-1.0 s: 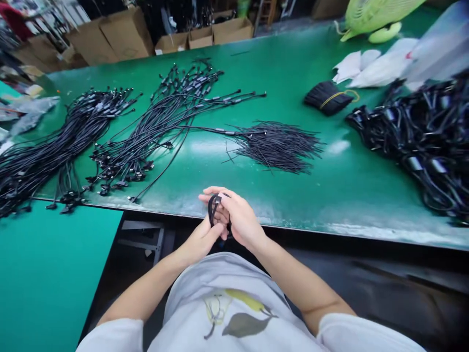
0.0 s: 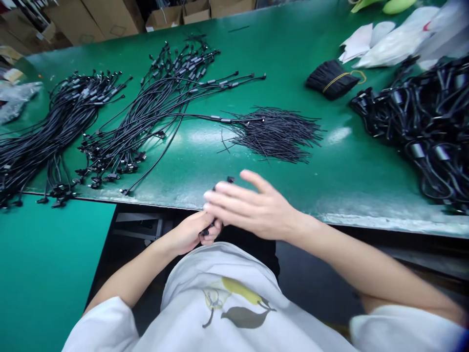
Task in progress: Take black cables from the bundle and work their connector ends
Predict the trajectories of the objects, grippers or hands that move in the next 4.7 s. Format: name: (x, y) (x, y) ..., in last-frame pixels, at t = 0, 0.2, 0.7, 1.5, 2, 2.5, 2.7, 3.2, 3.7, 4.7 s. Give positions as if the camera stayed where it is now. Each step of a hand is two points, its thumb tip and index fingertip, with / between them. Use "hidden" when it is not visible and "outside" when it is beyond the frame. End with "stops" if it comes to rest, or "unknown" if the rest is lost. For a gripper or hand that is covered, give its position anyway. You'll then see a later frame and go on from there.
black cable with connectors: (213, 217) (225, 229) (234, 221) (243, 189) (223, 169) (241, 177) (232, 195) (217, 219) (224, 185) (220, 178)
thin black twist tie: hidden hidden hidden hidden hidden (236, 188) (231, 198) (219, 223) (220, 209) (222, 181)
left hand: (221, 212)/(219, 228) (233, 228)/(230, 236) (235, 219)/(230, 229) (238, 190)/(233, 202) (229, 173)/(229, 184) (235, 185)/(242, 183) (235, 193)/(238, 201) (228, 217)/(224, 212) (228, 206)/(235, 186) (219, 199)/(219, 183)
right hand: (229, 211)/(218, 203) (233, 220)/(235, 221) (240, 215)/(247, 219) (254, 180)/(254, 178) (302, 103)/(298, 107) (243, 194)/(234, 192) (236, 205)/(230, 200) (236, 222)/(220, 212) (235, 191)/(230, 196) (225, 185)/(229, 194)

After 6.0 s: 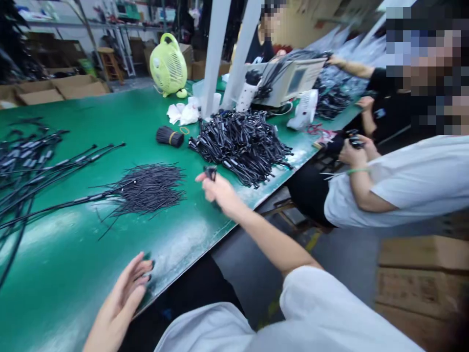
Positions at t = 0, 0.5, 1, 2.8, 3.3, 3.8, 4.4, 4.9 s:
black cable with connectors: hidden hidden hidden (59, 135) (53, 211) (65, 319) (19, 304) (67, 318)
left hand: (142, 284)/(139, 258) (138, 287)/(146, 272) outside outside outside outside unknown

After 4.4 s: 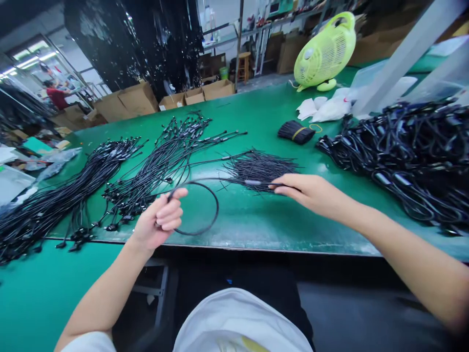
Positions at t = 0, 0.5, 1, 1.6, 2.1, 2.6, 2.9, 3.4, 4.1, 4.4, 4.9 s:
black cable with connectors: (209, 191) (218, 212) (198, 193) (225, 216) (223, 226) (228, 234) (232, 236) (233, 248) (242, 255) (229, 228) (231, 218)
left hand: (172, 195)/(185, 194) (212, 201)/(220, 209) (175, 196)/(183, 191) (214, 211)/(225, 231) (209, 219)/(222, 233) (232, 244)/(235, 252) (232, 249)/(240, 258) (228, 237)/(246, 261) (247, 258)/(245, 262) (233, 227)/(245, 223) (216, 239)/(226, 235)
right hand: (276, 188)/(270, 186) (245, 243)/(252, 249) (263, 221)/(267, 228) (232, 204)/(228, 213) (236, 205)/(235, 221) (239, 212)/(222, 214) (239, 221)/(222, 212) (229, 206)/(225, 218) (251, 253)/(256, 257) (243, 226)/(240, 225) (249, 215)/(246, 217)

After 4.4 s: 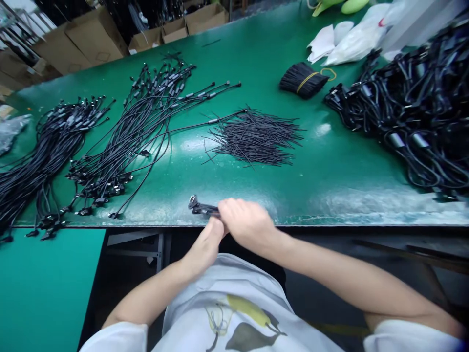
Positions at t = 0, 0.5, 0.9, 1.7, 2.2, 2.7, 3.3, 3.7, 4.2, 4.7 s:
black cable with connectors: (211, 210) (213, 199) (219, 272) (216, 275) (212, 279) (182, 247) (203, 279) (201, 263) (203, 262) (204, 277)
left hand: (215, 212)/(230, 203) (197, 223)/(209, 216) (205, 280)/(209, 254) (199, 279)/(205, 288) (202, 274)/(214, 276) (156, 259)/(169, 245) (201, 289)/(207, 296) (192, 264)/(202, 292) (211, 273)/(214, 280) (205, 275)/(217, 291)
right hand: (228, 207)/(225, 205) (234, 196)/(231, 197) (214, 262)/(213, 267) (228, 280)/(234, 278) (228, 261)/(233, 271) (246, 275)/(242, 271) (203, 269)/(210, 275) (205, 245)/(208, 251) (199, 245)/(198, 251) (198, 233)/(196, 246)

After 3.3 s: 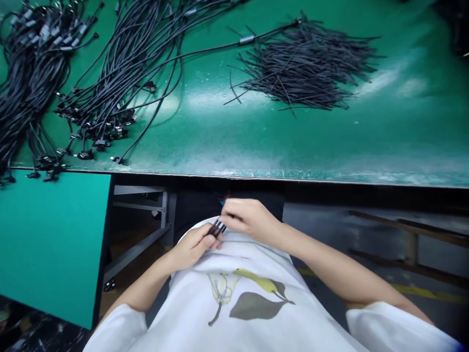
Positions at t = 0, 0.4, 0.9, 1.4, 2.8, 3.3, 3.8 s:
black cable with connectors: (218, 227) (215, 213) (217, 212) (220, 224) (235, 206) (233, 206) (230, 170)
left hand: (216, 235)/(220, 241) (205, 213)/(214, 238) (224, 223)/(224, 229) (222, 223)/(230, 237) (235, 210)/(235, 220) (249, 191)/(246, 213) (225, 170)/(225, 189)
right hand: (219, 218)/(225, 223) (221, 196)/(221, 204) (217, 193)/(213, 201) (216, 182)/(211, 196) (244, 208)/(248, 212) (250, 202)/(262, 198) (358, 87)/(350, 87)

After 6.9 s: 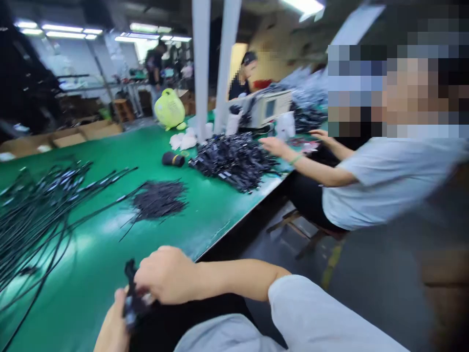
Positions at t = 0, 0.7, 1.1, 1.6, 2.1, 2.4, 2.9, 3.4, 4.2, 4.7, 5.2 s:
black cable with connectors: (133, 298) (158, 260) (217, 160) hidden hidden hidden hidden hidden hidden hidden hidden
black cable with connectors: (77, 223) (77, 223) (77, 223) (77, 223) (68, 232) (48, 233) (51, 224) (115, 274) (125, 308) (119, 293) (133, 279)
left hand: (137, 280)/(151, 284) (155, 261)/(159, 252) (125, 289)/(126, 266) (26, 344)/(10, 327) outside outside outside (45, 351)/(78, 340) (60, 331)/(88, 330) (67, 315)/(96, 319) (115, 302)/(135, 305)
right hand: (138, 288)/(143, 285) (157, 257)/(149, 250) (226, 163)/(222, 159) (204, 177)/(201, 174) (88, 228)/(84, 227) (78, 202)/(79, 203) (119, 192)/(116, 190) (109, 261)/(119, 246) (98, 281)/(106, 278) (91, 282)/(104, 284) (100, 266)/(98, 280)

